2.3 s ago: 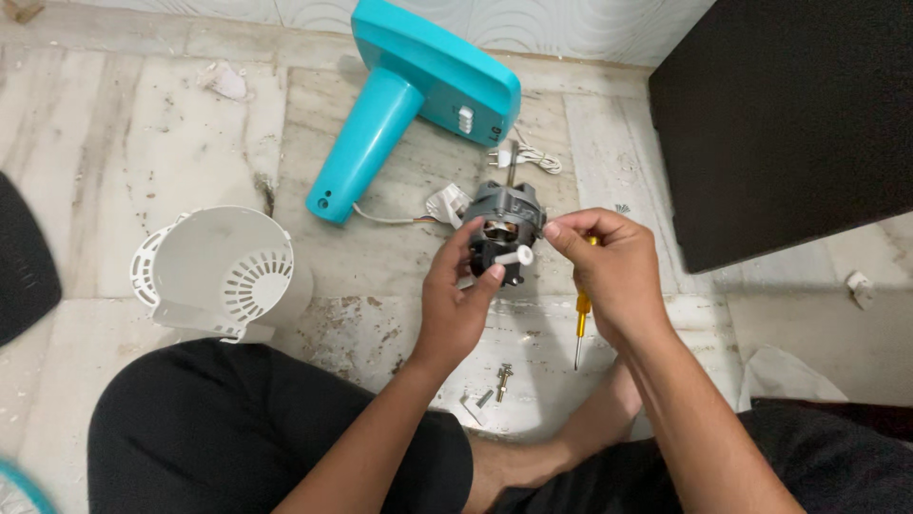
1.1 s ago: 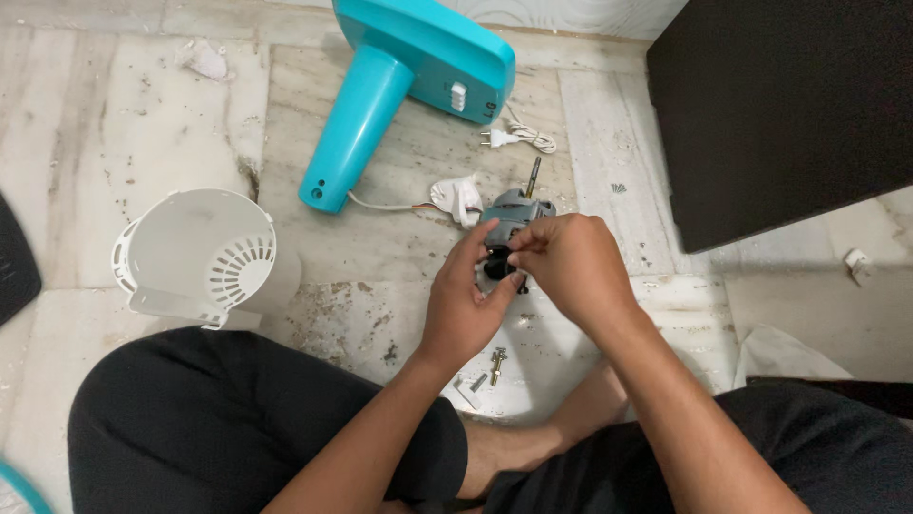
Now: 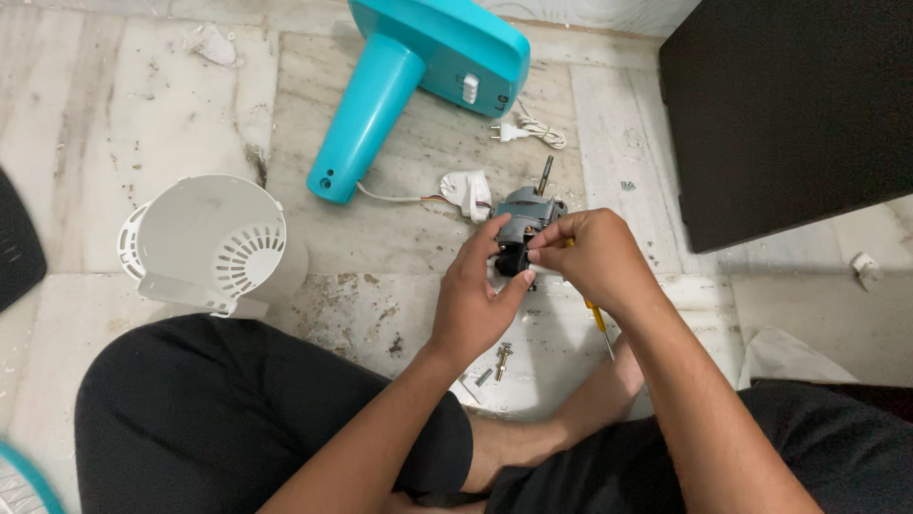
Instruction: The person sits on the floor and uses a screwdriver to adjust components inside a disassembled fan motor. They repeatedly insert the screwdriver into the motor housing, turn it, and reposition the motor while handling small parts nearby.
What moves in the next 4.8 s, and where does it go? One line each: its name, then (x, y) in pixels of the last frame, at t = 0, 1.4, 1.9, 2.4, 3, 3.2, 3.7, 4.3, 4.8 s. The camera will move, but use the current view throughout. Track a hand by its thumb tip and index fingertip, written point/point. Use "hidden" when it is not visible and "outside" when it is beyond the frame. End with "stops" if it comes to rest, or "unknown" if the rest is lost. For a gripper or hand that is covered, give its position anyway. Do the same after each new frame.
yellow-handled screwdriver: (596, 314) (590, 186) (580, 221) (585, 215) (581, 220) (573, 227) (574, 227) (572, 224) (567, 236)
left hand: (529, 275)/(505, 215) (512, 254)/(482, 204) (514, 253)/(486, 210) (511, 254)/(480, 207) stops
right hand: (534, 257)/(536, 253) (632, 192)/(624, 183) (616, 209)/(602, 205) (621, 205)/(607, 199) (589, 224)/(590, 212) (580, 222)/(588, 220) (584, 230)/(588, 232) (577, 221)/(592, 227) (580, 240)/(596, 248)

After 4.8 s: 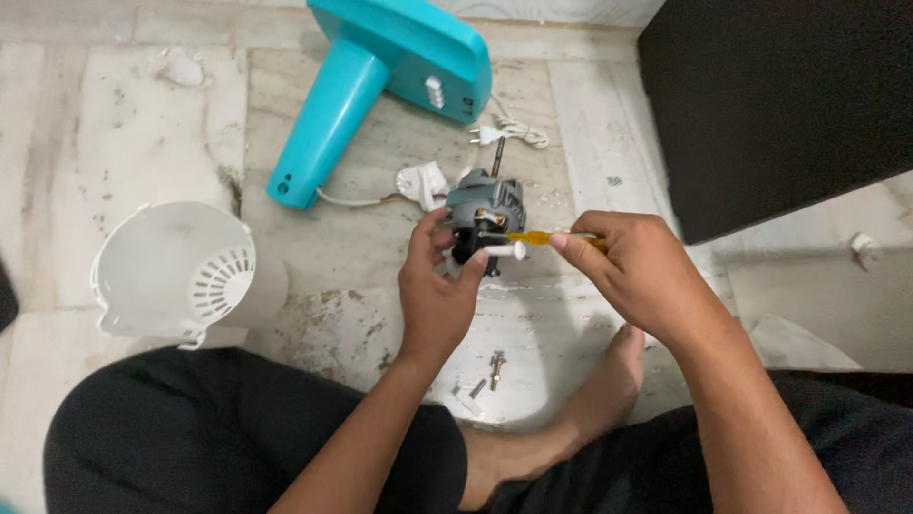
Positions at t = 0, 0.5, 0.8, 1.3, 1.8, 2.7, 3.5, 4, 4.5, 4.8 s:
grey fan motor with black gearbox: (485, 217) (486, 217) (482, 216) (472, 212) (473, 215) (472, 217) (474, 223) (467, 224) (461, 221) (460, 218)
yellow-handled screwdriver: (539, 238) (546, 225) (544, 222) (537, 233) (529, 233) (534, 229) (540, 243) (538, 241) (539, 225) (536, 214)
right hand: (551, 242)/(570, 249) (559, 218)/(573, 222) (561, 218)/(577, 217) (560, 239)/(569, 246) (550, 235)/(563, 243) (552, 237)/(557, 226) (551, 252)/(551, 245) (547, 249)/(550, 238) (548, 231)/(545, 229) (547, 215)/(544, 213)

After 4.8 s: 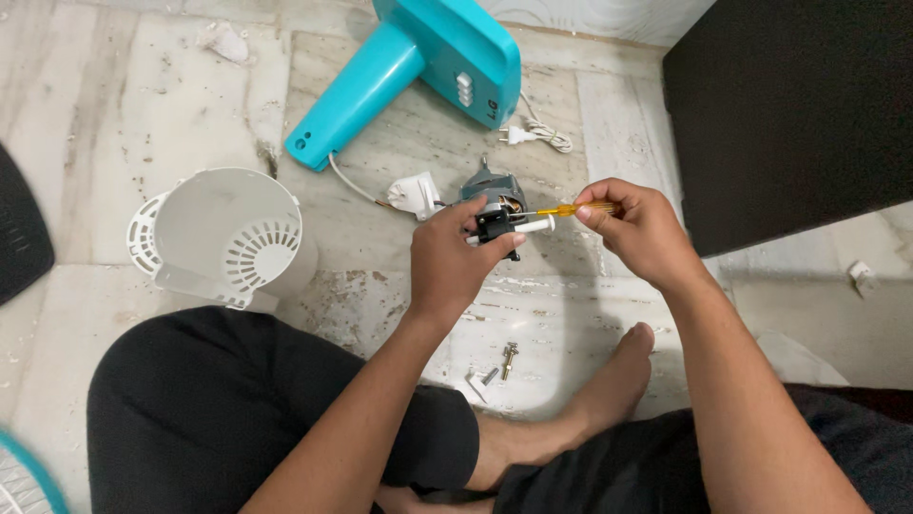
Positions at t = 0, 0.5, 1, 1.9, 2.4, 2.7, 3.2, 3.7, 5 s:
grey fan motor with black gearbox: (494, 207) (492, 205) (488, 206) (491, 210) (494, 201) (486, 196) (490, 193) (494, 197) (479, 180)
yellow-handled screwdriver: (565, 210) (559, 201) (559, 210) (557, 220) (614, 146) (568, 166) (570, 174) (586, 178) (594, 165)
left hand: (519, 237)/(480, 199) (518, 234)/(480, 197) (517, 240)/(486, 217) (513, 240)/(475, 201) (498, 196)/(471, 178) (472, 175)/(460, 173) (501, 220)/(483, 202) (511, 228)/(491, 199) (481, 202)/(467, 176)
right hand: (577, 212)/(573, 210) (573, 185)/(576, 204) (570, 205)/(573, 215) (570, 202)/(571, 235) (581, 192)/(585, 188) (517, 216)/(552, 215) (530, 224)/(558, 217) (548, 231)/(565, 220) (542, 209)/(556, 202)

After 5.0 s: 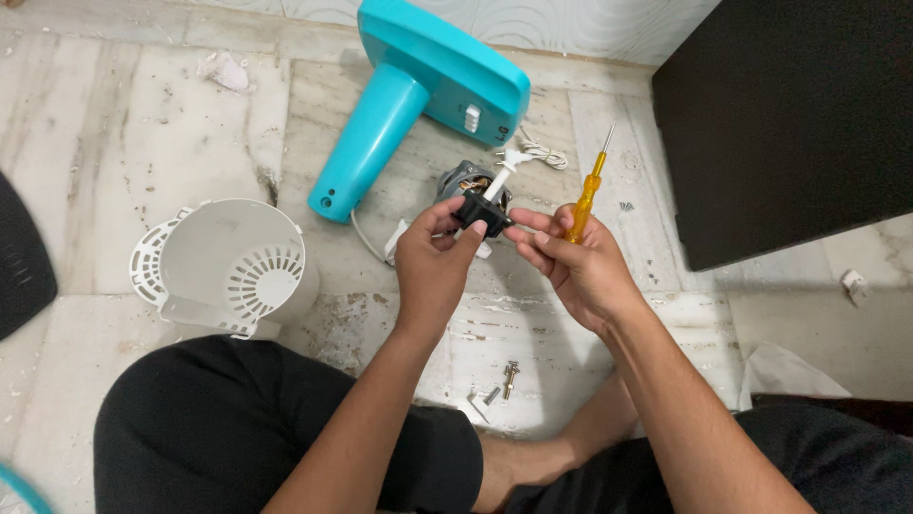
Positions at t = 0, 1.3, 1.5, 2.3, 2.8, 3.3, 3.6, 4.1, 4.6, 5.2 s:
grey fan motor with black gearbox: (476, 204) (466, 199) (465, 199) (467, 194) (462, 193) (471, 199) (477, 206) (472, 202) (474, 203) (485, 212)
yellow-handled screwdriver: (591, 188) (572, 187) (571, 187) (575, 177) (523, 196) (554, 197) (566, 211) (556, 204) stops
left hand: (479, 226)/(464, 199) (483, 233)/(445, 195) (480, 232)/(444, 194) (479, 227)/(445, 192) (471, 224)/(438, 191) (476, 231)/(448, 191) (482, 241)/(450, 196) (475, 231)/(446, 189) (480, 235)/(453, 195) (480, 242)/(460, 197)
right hand: (540, 232)/(554, 226) (603, 195)/(544, 229) (603, 194)/(547, 232) (595, 187)/(544, 223) (537, 212)/(526, 212) (561, 213)/(559, 201) (579, 201)/(590, 201) (589, 180)/(577, 190) (582, 180)/(574, 192) (574, 180)/(570, 189)

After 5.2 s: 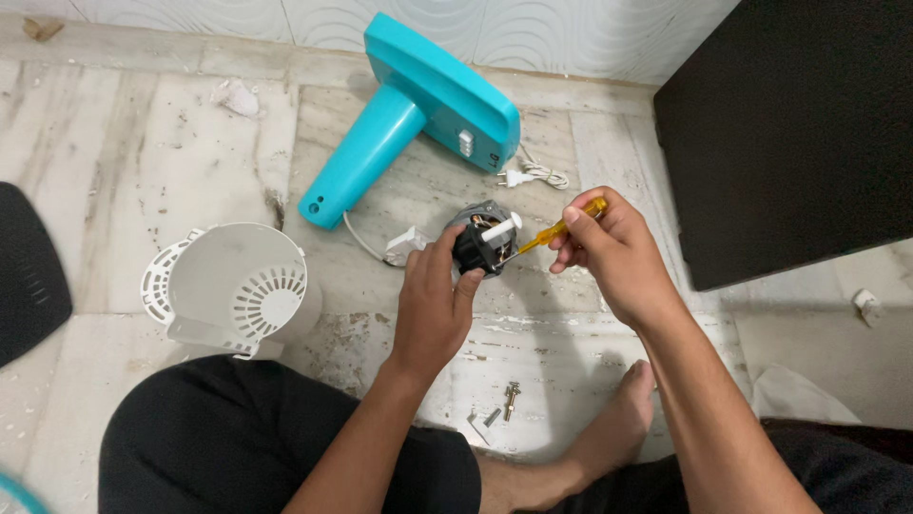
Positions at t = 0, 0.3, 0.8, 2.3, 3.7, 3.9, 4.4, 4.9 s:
yellow-handled screwdriver: (551, 233) (542, 234) (553, 233) (550, 235) (543, 311) (543, 314) (551, 312) (562, 306)
small metal screw: hidden hidden hidden hidden hidden hidden (504, 256) (523, 246)
right hand: (572, 208)/(568, 216) (569, 213)/(562, 220) (574, 209)/(570, 206) (563, 213)/(563, 209) (489, 270)/(495, 274) (492, 264)/(494, 267) (512, 246)/(509, 256) (534, 243)/(529, 247)

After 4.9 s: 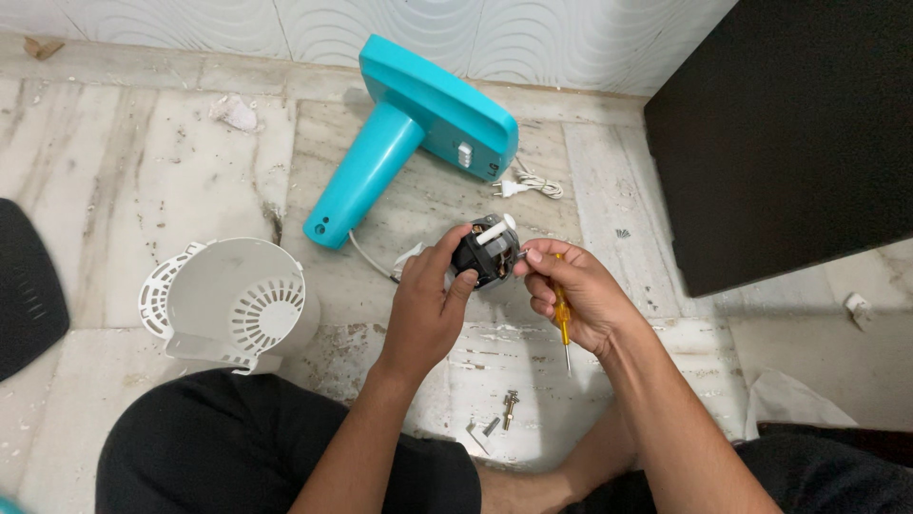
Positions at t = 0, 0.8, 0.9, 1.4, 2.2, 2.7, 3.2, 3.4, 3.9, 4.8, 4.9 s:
yellow-handled screwdriver: (562, 311) (575, 309) (571, 309) (551, 318) (655, 349) (657, 353) (655, 352) (660, 352) (650, 352) stops
small metal screw: (522, 253) (545, 249) (537, 252) (512, 263) hidden hidden hidden hidden hidden hidden hidden
right hand: (532, 249)/(528, 253) (551, 245)/(555, 249) (546, 250)/(551, 252) (517, 265)/(514, 256) (615, 293)/(614, 286) (625, 296)/(630, 292) (625, 296)/(628, 293) (625, 298)/(629, 292) (616, 293)/(624, 297) (615, 301)/(621, 298) (622, 302)/(624, 294)

